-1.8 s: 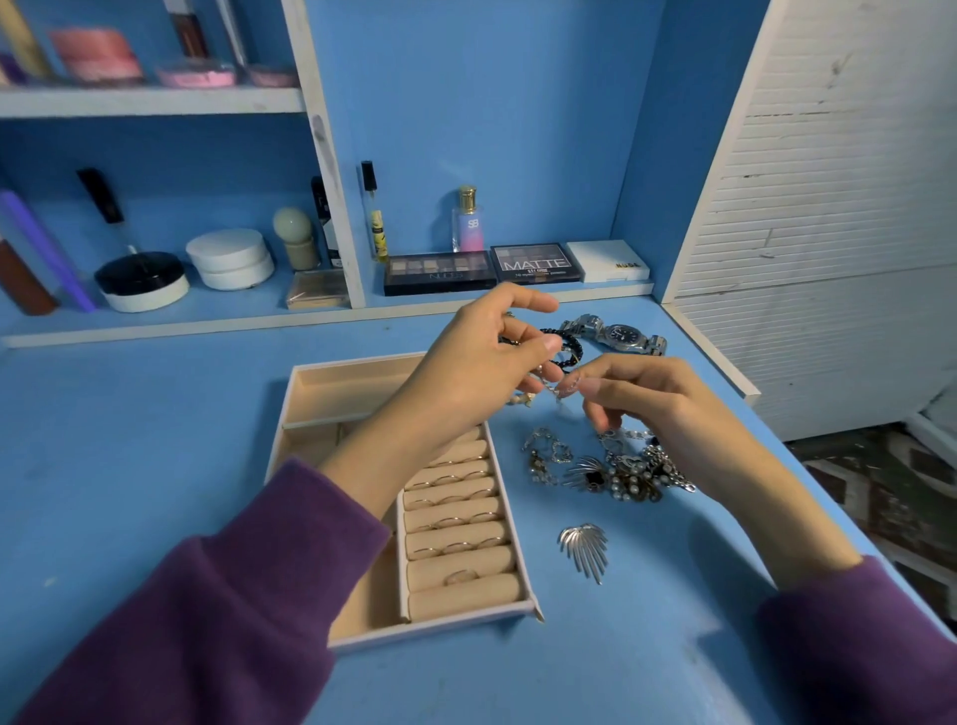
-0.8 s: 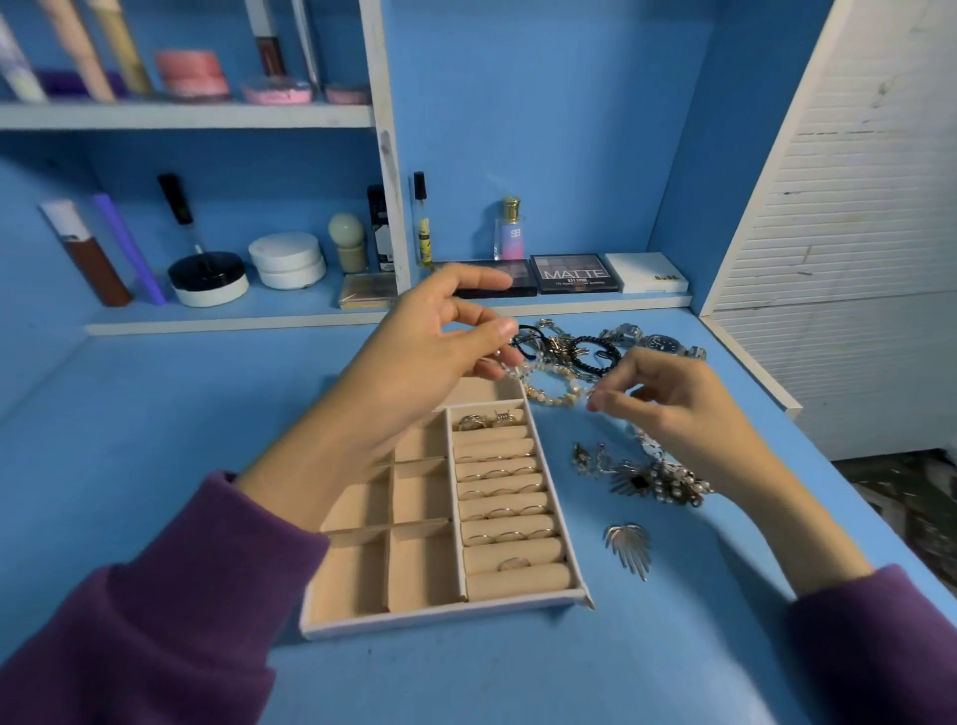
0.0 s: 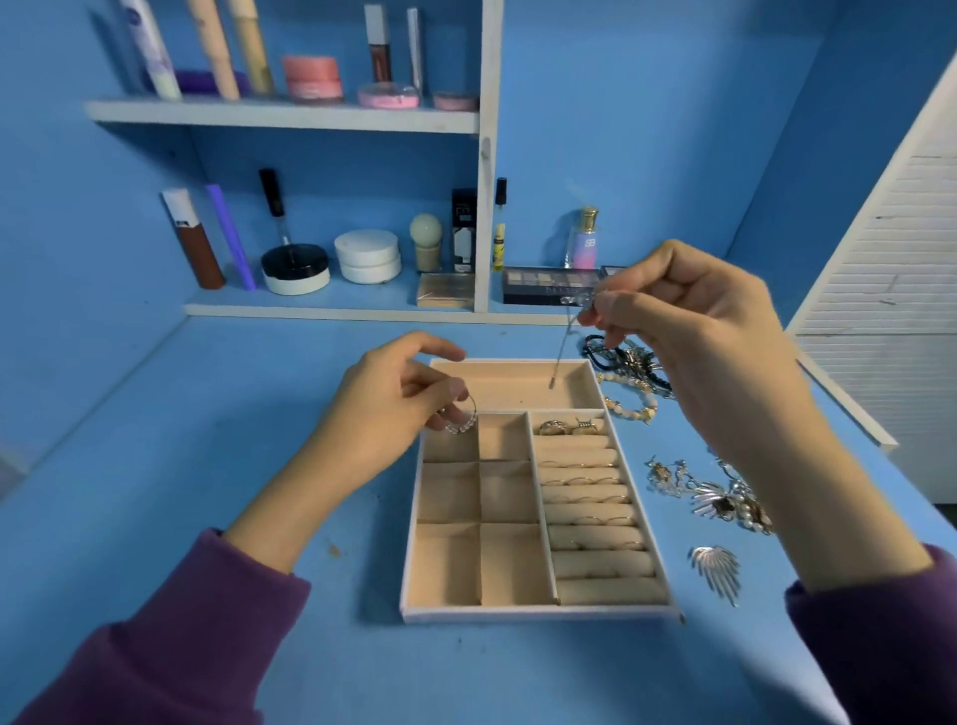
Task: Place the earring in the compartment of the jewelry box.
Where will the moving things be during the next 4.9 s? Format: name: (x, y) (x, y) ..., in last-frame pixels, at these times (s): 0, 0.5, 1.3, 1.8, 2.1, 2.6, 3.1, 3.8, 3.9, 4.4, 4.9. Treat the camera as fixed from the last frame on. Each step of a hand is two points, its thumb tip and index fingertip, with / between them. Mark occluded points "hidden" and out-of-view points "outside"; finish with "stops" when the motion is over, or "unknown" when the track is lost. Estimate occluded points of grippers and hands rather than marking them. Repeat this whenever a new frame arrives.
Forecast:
beaded hoop earring with pearl flower: (461, 416) (459, 426) (449, 442) stops
silver dangling chain earring: (567, 332) (478, 362) (436, 491) (446, 498) stops
silver beaded drop earring: (659, 477) (659, 477) (659, 477) (659, 477) (659, 477) (663, 477) (688, 469) (670, 409) (668, 412) (631, 397) (461, 483)
silver heart earring: (682, 477) (682, 477) (682, 477) (682, 477) (682, 477) (682, 477) (678, 477) (673, 477) (672, 477) (668, 468) (579, 430)
left hand: (461, 381)/(471, 360) (469, 413)/(478, 412) (436, 384)/(451, 379) (439, 388)/(455, 379) (514, 395)/(535, 390) (689, 493)/(697, 461) (702, 448)/(700, 456) (687, 387)/(688, 394) (683, 388)/(686, 393) (645, 376)/(648, 381) (477, 460)/(482, 462)
right hand: (593, 304)/(605, 302) (496, 344)/(508, 345) (435, 483)/(429, 483) (528, 439)/(501, 442) (690, 423)/(660, 424) (746, 437)/(710, 435) (739, 439)/(703, 435) (666, 479)/(683, 479) (666, 479)/(685, 475) (662, 475)/(685, 479) (571, 436)/(584, 443)

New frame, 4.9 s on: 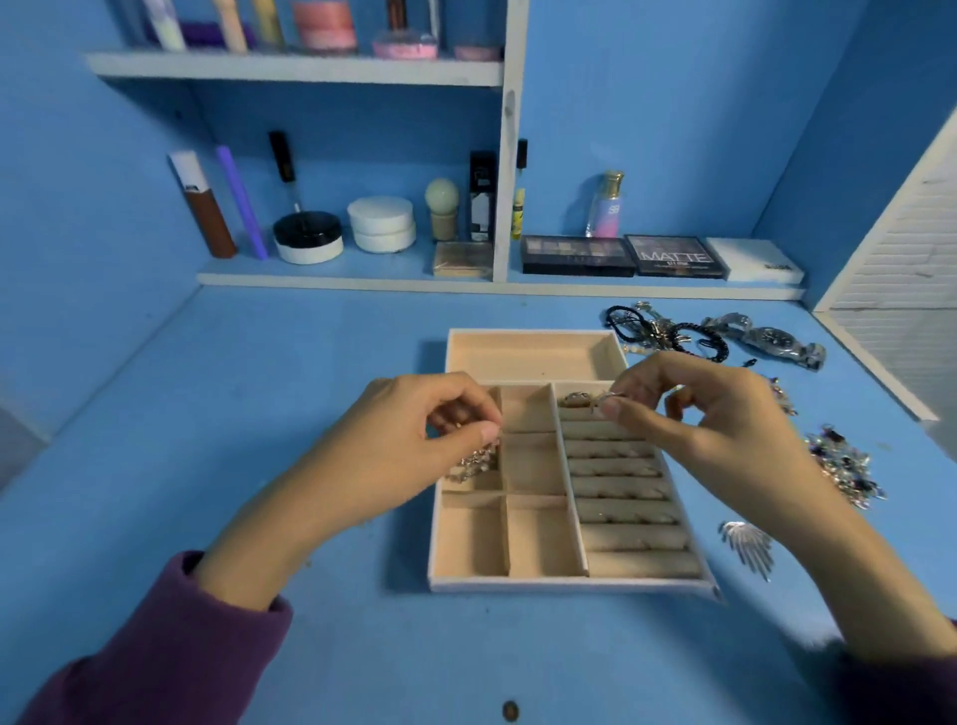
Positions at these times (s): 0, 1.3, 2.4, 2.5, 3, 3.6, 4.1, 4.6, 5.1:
silver heart earring: (604, 401) (520, 418) stops
silver wing earring: hidden hidden (737, 476) (730, 470) (714, 443) (686, 426) (586, 404) (534, 475) (524, 475)
silver wing earring: (748, 546) (748, 546) (748, 546) (748, 546) (748, 546) (742, 537) (737, 440) (597, 425) (523, 469)
left hand: (499, 431)/(504, 433) (522, 362)/(530, 375) (773, 504)/(773, 460) (764, 496)/(770, 457) (754, 434)/(759, 430) (721, 415)/(728, 412) (607, 399)/(622, 389) (548, 460)/(561, 451) (492, 360)/(507, 345)
right hand: (597, 407)/(611, 414) (634, 388)/(616, 390) (805, 402)/(778, 385) (802, 403)/(779, 389) (781, 422)/(753, 409) (723, 546)/(737, 513) (714, 431)/(709, 429) (571, 420)/(584, 407) (505, 447)/(510, 437)

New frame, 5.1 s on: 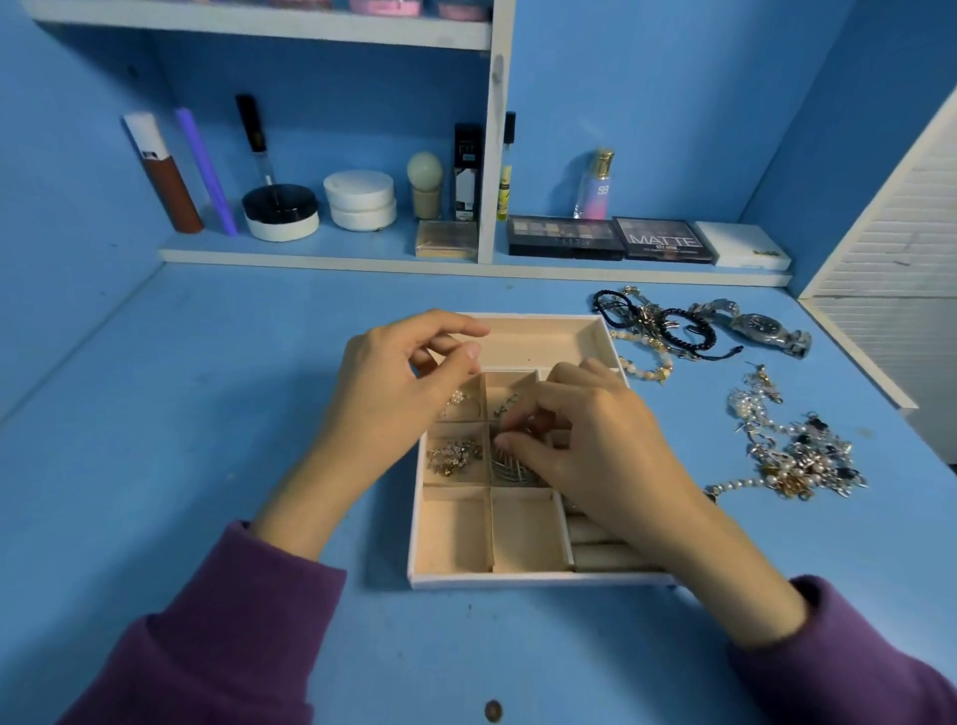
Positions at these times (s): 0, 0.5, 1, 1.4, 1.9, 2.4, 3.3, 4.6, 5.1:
pearl bracelet with black clover: (748, 408) (748, 408) (748, 408) (748, 408) (766, 411) (768, 382) (788, 374) (584, 266) (595, 262)
beaded hoop earring with pearl flower: hidden hidden hidden hidden (780, 399) (803, 341) (696, 368) (497, 323) (484, 303)
thin chain with black charm: hidden hidden hidden hidden hidden (784, 390) (685, 413) (493, 398) (473, 372)
left hand: (482, 345)/(498, 330) (495, 354)/(516, 341) (733, 415)/(749, 410) (778, 395)/(725, 388) (767, 387)/(751, 395) (802, 334)/(796, 323) (706, 342)/(710, 338) (495, 297)/(504, 286) (479, 281)/(486, 270)
right hand: (494, 436)/(499, 426) (523, 421)/(523, 420) (786, 396)/(770, 395) (831, 400)/(792, 387) (837, 398)/(799, 382) (794, 381)/(783, 383) (821, 340)/(800, 348) (655, 197)/(635, 229) (647, 207)/(624, 232)

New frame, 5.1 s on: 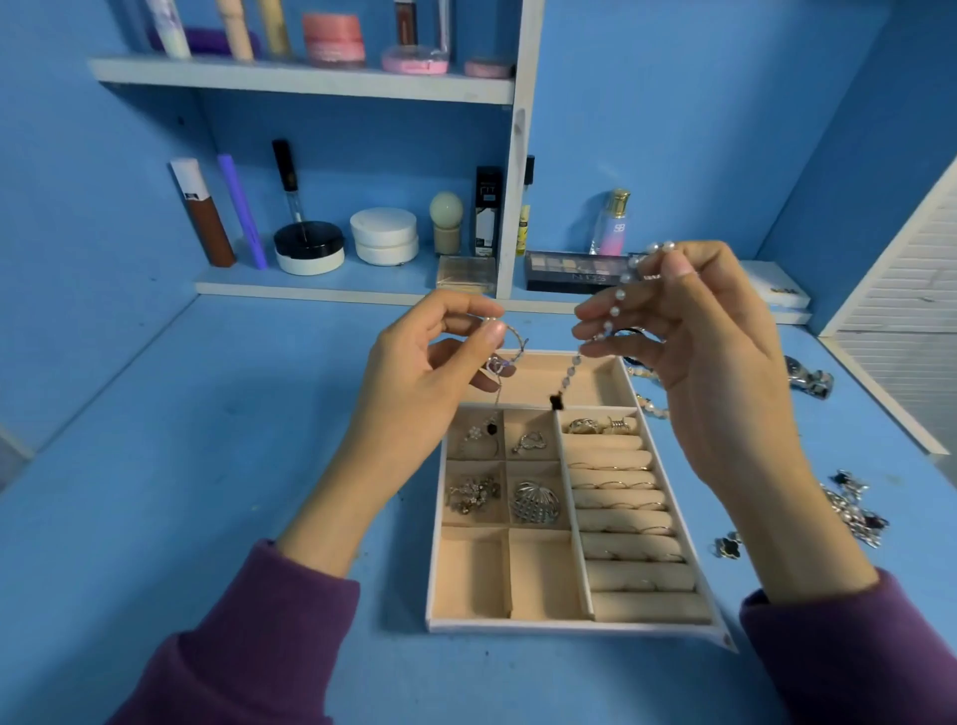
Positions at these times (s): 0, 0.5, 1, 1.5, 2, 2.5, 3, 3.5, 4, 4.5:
pearl bracelet with black clover: (615, 309) (554, 339) (457, 518) (470, 588) stops
beaded hoop earring with pearl flower: (505, 345) (489, 348) (490, 363) (491, 366) (489, 452) (489, 557) (472, 514) (484, 467) (505, 424) (537, 405)
thin chain with black charm: (493, 413) (469, 411) (468, 409) (470, 429) (468, 524) (466, 582) (466, 562) (468, 564) (472, 589) (464, 589)
left hand: (501, 324)/(508, 315) (488, 321)/(491, 316) (489, 332)/(492, 329) (491, 336)/(494, 334) (490, 415)/(496, 410) (498, 540)/(510, 541) (476, 518)/(494, 485) (478, 556)/(474, 448) (487, 587)/(508, 570) (476, 479)/(487, 469)
right hand: (666, 258)/(644, 283) (592, 300)/(571, 323) (459, 464)/(449, 493) (497, 507)/(455, 519) (557, 407)/(519, 418) (557, 404)/(521, 418) (480, 519)/(482, 527) (497, 473)/(510, 485) (512, 428)/(523, 447) (545, 406)/(551, 421)

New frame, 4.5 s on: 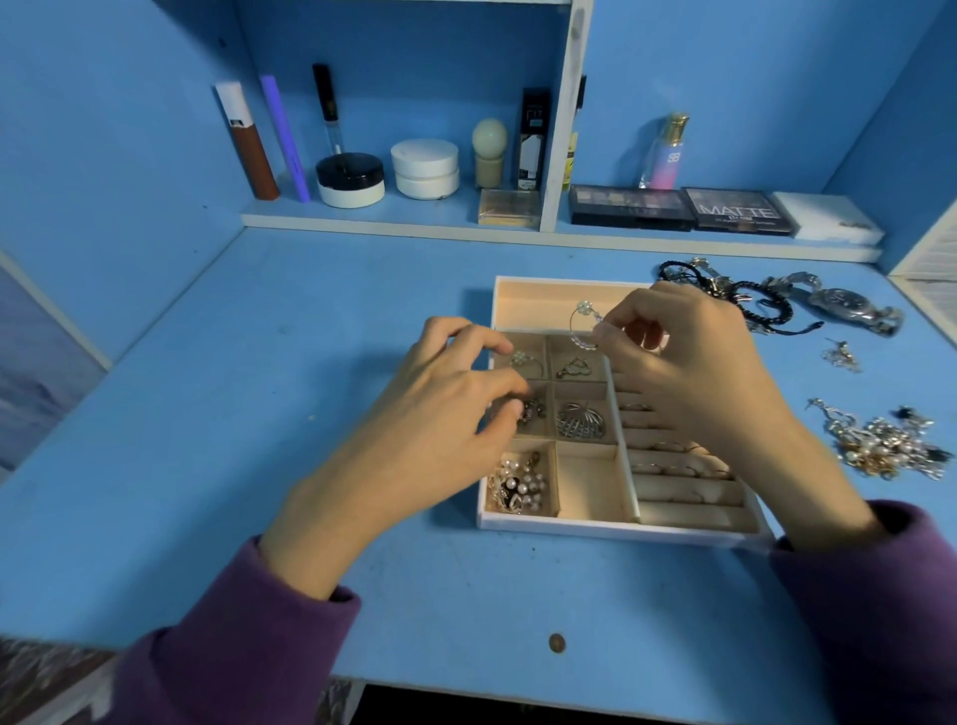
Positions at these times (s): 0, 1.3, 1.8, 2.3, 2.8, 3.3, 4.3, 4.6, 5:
beaded hoop earring with pearl flower: (586, 326) (520, 361) stops
pearl bracelet with black clover: (875, 447) (875, 447) (875, 447) (889, 448) outside outside (632, 256) (549, 295) (529, 324)
silver chain bracelet with black bar: (917, 451) (917, 451) (917, 451) (917, 451) (917, 451) (889, 432) (750, 260) (644, 336) (584, 458)
left hand: (524, 394)/(533, 388) (478, 309)/(527, 293) (852, 391)/(863, 384) (872, 436)/(861, 444) outside (946, 278)/(951, 286) (615, 183)/(628, 192) (537, 233)/(547, 239) (524, 260)/(531, 272)
right hand: (595, 326)/(599, 343) (584, 316)/(563, 313) (940, 372)/(897, 360) outside/(929, 354) outside/(913, 405) (895, 433)/(897, 430) (798, 168)/(823, 164) (663, 283)/(670, 277) (584, 416)/(593, 416)

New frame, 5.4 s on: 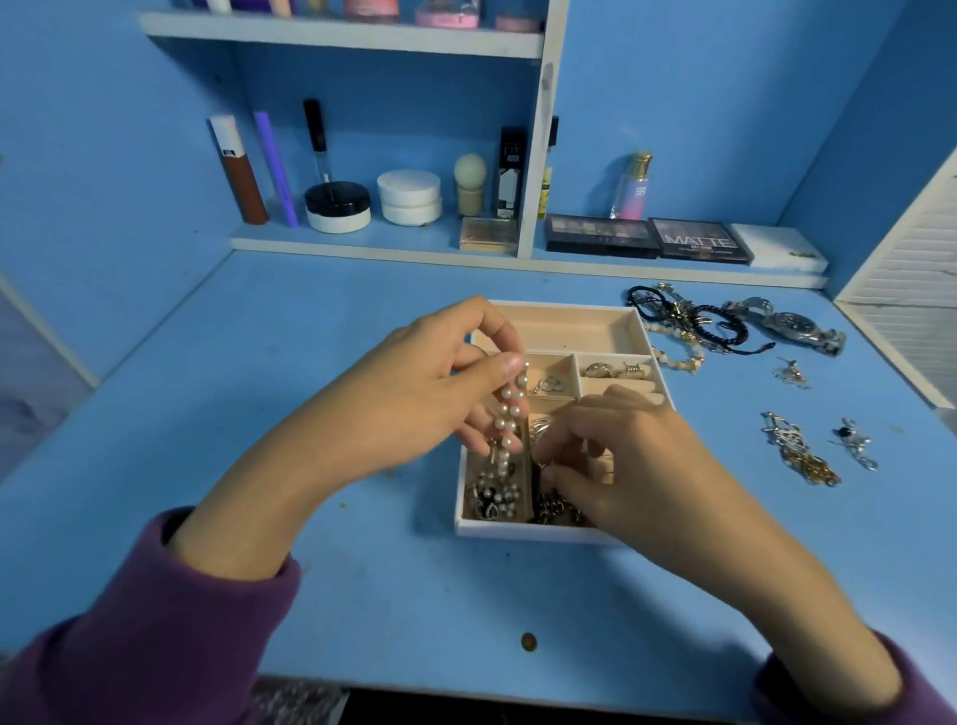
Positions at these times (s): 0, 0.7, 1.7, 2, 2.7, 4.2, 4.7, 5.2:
pearl bracelet with black clover: (508, 414) (504, 487) hidden hidden hidden (498, 486) stops
silver heart earring: (773, 423) (773, 423) (773, 423) (773, 423) (776, 419) (571, 330) (553, 380) (542, 387)
small silver earring: (787, 437) (787, 437) (787, 437) (787, 437) (787, 437) (742, 370) (588, 327) (547, 379)
left hand: (523, 356)/(521, 366) (505, 452)/(536, 470) (747, 383)/(776, 394) (788, 415)/(792, 408) (786, 411)/(764, 419) (572, 334)/(586, 314) (559, 368)/(576, 364) (504, 318)/(543, 322)
right hand: (546, 470)/(531, 466) (604, 461)/(533, 487) (850, 377)/(792, 366) (872, 388)/(814, 373) (870, 386)/(815, 372) (745, 368)/(756, 371) (592, 323)/(595, 324) (550, 362)/(547, 364)

